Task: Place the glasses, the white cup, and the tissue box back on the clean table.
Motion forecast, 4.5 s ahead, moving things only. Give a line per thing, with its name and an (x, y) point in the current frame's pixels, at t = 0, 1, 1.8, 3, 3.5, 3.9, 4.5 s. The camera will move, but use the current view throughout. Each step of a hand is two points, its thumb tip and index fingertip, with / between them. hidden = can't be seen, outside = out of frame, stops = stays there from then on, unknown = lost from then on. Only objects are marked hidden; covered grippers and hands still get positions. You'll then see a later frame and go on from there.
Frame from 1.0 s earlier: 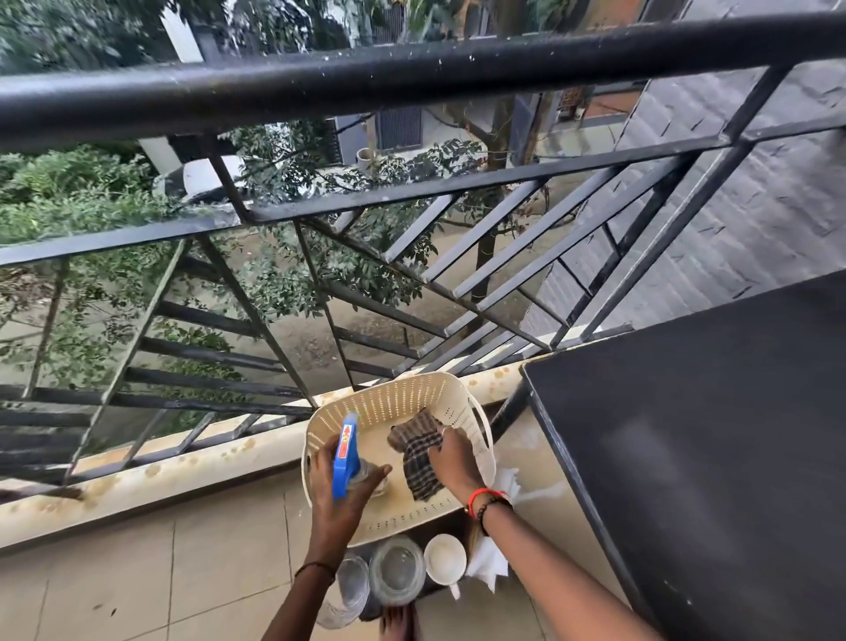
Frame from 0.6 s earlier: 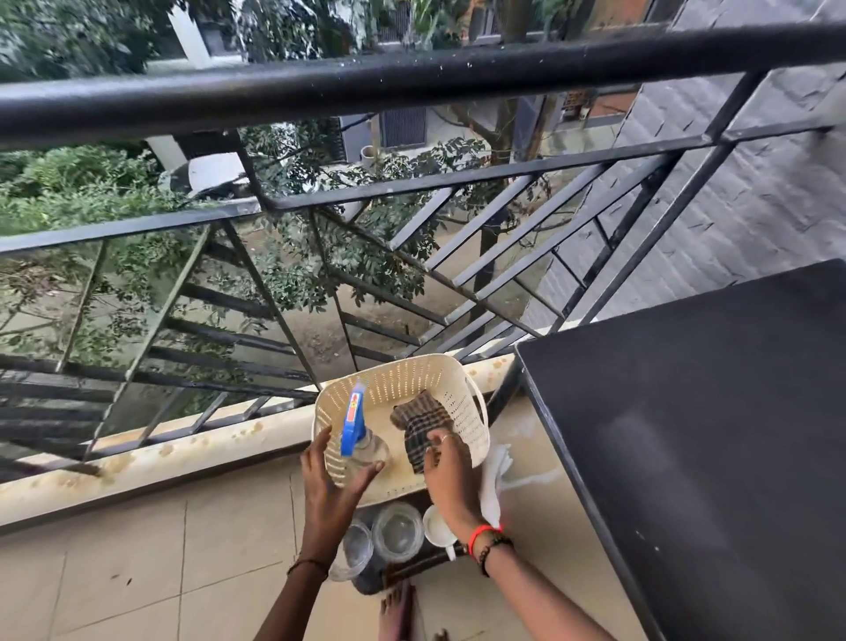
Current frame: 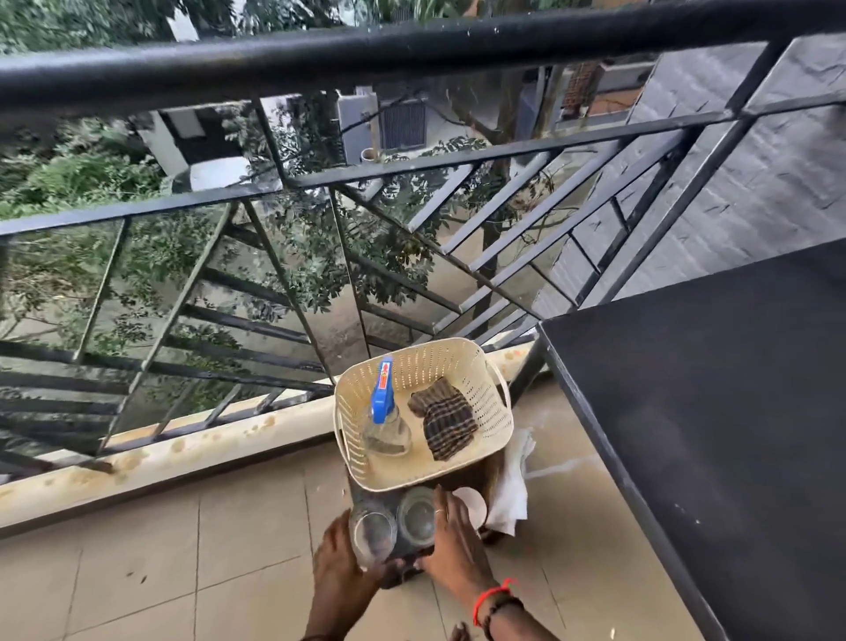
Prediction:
patterned clear drinking glass: (374, 537) (351, 568) (738, 569) outside outside outside outside
clear drinking glass: (418, 517) (423, 562) outside outside outside outside outside
left hand: (403, 559)/(353, 533) (366, 631)/(345, 553) outside/(741, 508) outside outside outside outside
right hand: (408, 559)/(445, 478) (402, 596)/(450, 508) outside outside outside outside outside

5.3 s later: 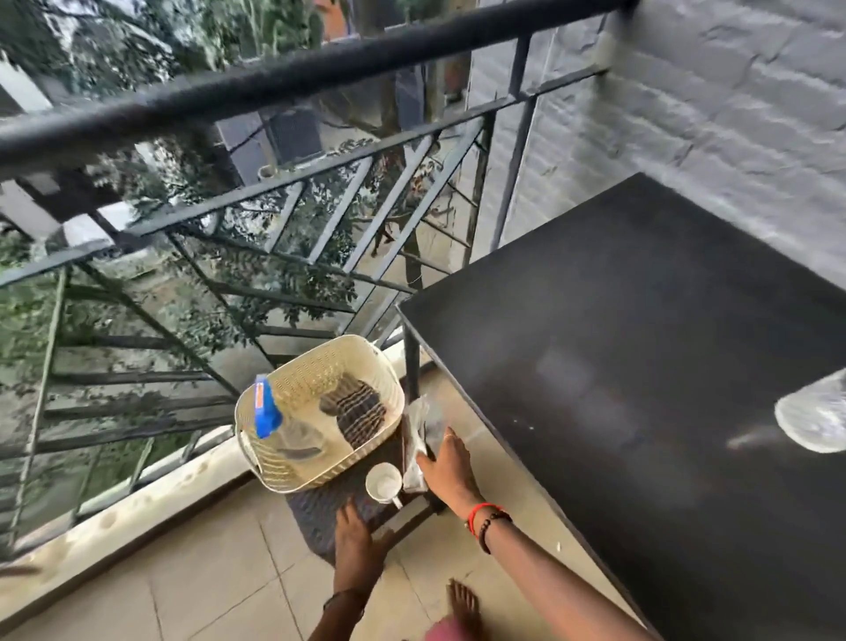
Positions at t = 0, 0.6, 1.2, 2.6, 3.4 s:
small white cup: (385, 484) (388, 479) (381, 489) outside outside
wooden tissue holder with white tissues: (420, 440) (415, 440) (418, 448) outside outside
left hand: (392, 539)/(355, 511) (411, 496)/(378, 473) (405, 514)/(374, 483) outside outside
right hand: (418, 452)/(448, 430) (393, 451)/(414, 442) (402, 449)/(420, 454) outside outside

